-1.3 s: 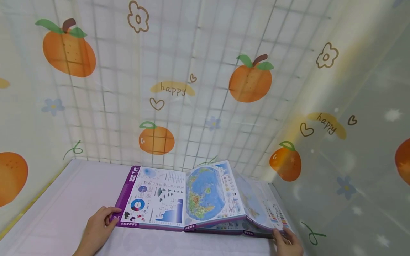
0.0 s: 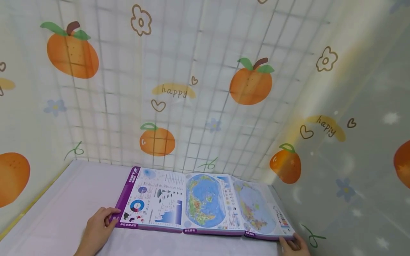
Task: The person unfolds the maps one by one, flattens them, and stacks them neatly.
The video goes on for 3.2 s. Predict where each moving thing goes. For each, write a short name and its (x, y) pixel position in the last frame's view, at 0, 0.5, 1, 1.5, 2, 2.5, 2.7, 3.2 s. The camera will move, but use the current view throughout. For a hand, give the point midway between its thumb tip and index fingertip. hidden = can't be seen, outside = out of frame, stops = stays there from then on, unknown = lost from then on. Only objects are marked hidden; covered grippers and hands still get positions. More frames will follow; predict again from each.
right hand: (301, 234) (301, 233) (297, 233) (294, 229) (288, 231) stops

